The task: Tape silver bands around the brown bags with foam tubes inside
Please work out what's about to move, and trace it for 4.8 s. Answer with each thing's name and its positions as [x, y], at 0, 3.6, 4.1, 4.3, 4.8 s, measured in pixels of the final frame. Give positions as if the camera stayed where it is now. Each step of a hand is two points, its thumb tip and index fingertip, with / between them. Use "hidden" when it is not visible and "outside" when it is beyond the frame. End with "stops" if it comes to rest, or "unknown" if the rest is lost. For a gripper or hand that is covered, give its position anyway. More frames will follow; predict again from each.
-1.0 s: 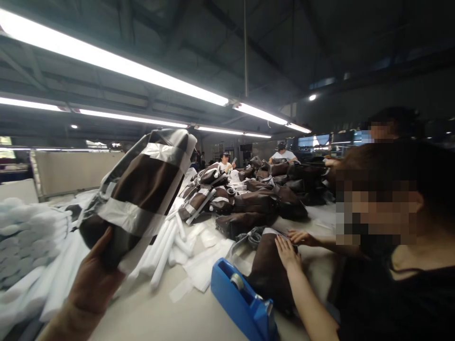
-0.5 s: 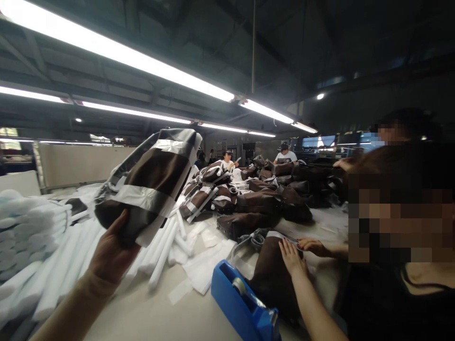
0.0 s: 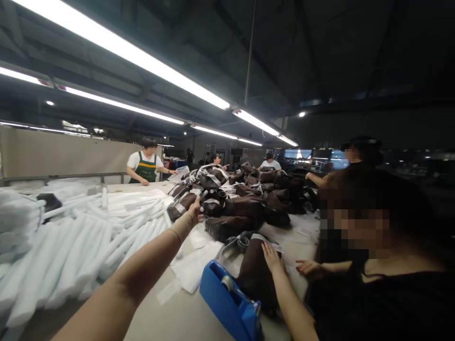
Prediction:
brown bag with silver bands: [185, 202] [178, 208] stops
right hand: [256, 257]/[252, 243] outside outside outside outside

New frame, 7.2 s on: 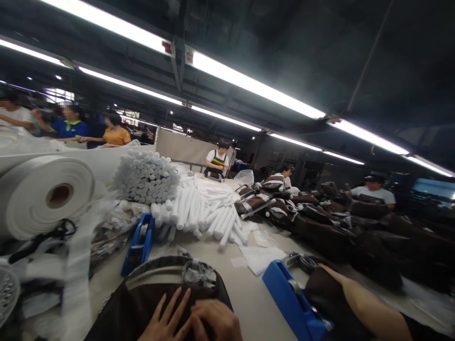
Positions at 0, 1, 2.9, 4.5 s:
brown bag with coiled strap: [164, 308] [164, 321] [177, 290] [185, 297]
left hand: [181, 326]/[201, 311] outside/[154, 308] outside/[199, 328] outside/[186, 283]
right hand: [186, 315]/[180, 301] [181, 331]/[184, 294] outside/[191, 299] [216, 326]/[206, 314]

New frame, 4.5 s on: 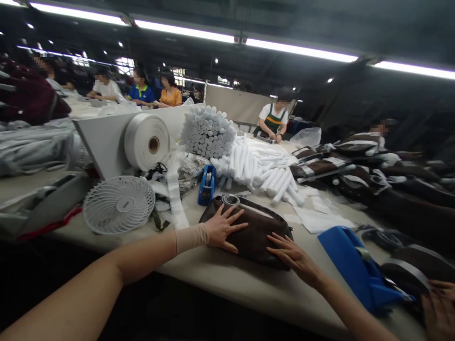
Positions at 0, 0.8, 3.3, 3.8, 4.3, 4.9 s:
silver-white band strip: [178, 208] [178, 208] [316, 282] hidden hidden hidden
right hand: [275, 256]/[266, 246] [187, 196]/[191, 196] [321, 283]/[307, 281] [307, 251]/[301, 254] [396, 287]/[386, 298] [398, 299]/[393, 285]

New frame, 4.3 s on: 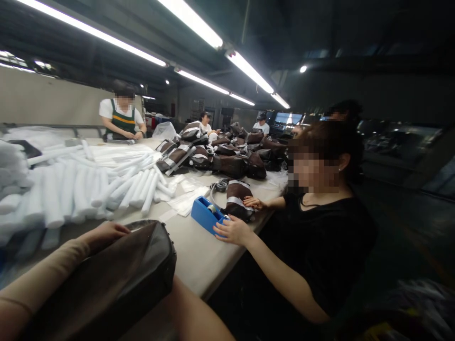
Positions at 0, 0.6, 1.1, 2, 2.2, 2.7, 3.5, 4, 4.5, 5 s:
brown bag with coiled strap: [107, 284] [103, 298] [111, 290] [102, 293] [102, 292] [87, 298] [79, 296] [91, 297] [103, 291] [101, 297]
silver-white band strip: hidden hidden hidden [155, 333] [156, 340] [154, 333] outside outside outside [117, 230]
left hand: [137, 238]/[132, 237] [132, 244]/[135, 239] [134, 229]/[130, 232] [136, 218]/[135, 219] [135, 223]/[135, 223] [123, 308]/[149, 253] [139, 332]/[152, 265] [130, 287]/[140, 273] [130, 227]/[124, 229] [127, 221]/[127, 220]
right hand: [224, 218]/[223, 229] [221, 230]/[218, 223] [142, 302]/[140, 305] outside outside outside [132, 258]/[140, 267] [129, 260]/[130, 245] [128, 264]/[126, 252] [127, 264]/[125, 255]

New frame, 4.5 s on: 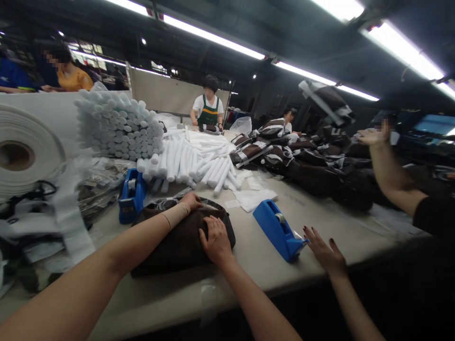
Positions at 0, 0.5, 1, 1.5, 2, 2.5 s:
brown bag with coiled strap: [183, 239] [183, 242] [176, 234] stops
silver-white band strip: [209, 296] [207, 203] [204, 223] [204, 224] [204, 238] [207, 235]
left hand: [205, 202]/[201, 202] [208, 197]/[207, 196] [202, 233]/[206, 233] [202, 233]/[205, 235] [201, 230]/[204, 230] [206, 234]/[209, 235]
right hand: [202, 230]/[202, 220] [201, 229]/[200, 222] [212, 226]/[206, 224] [221, 322]/[210, 308] [205, 233]/[208, 234] [207, 233]/[212, 234]

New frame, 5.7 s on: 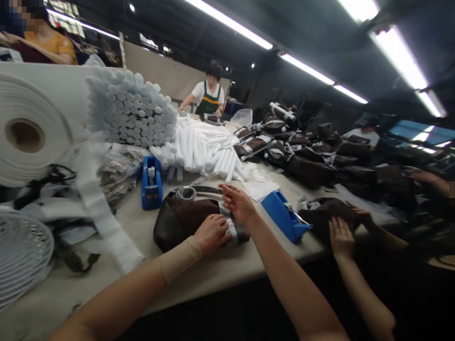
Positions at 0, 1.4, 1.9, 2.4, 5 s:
left hand: [233, 235]/[230, 229] [229, 237]/[229, 216] [230, 238]/[231, 226] [231, 237]/[229, 232] unknown
right hand: [220, 188]/[218, 187] [226, 222]/[231, 224] unknown

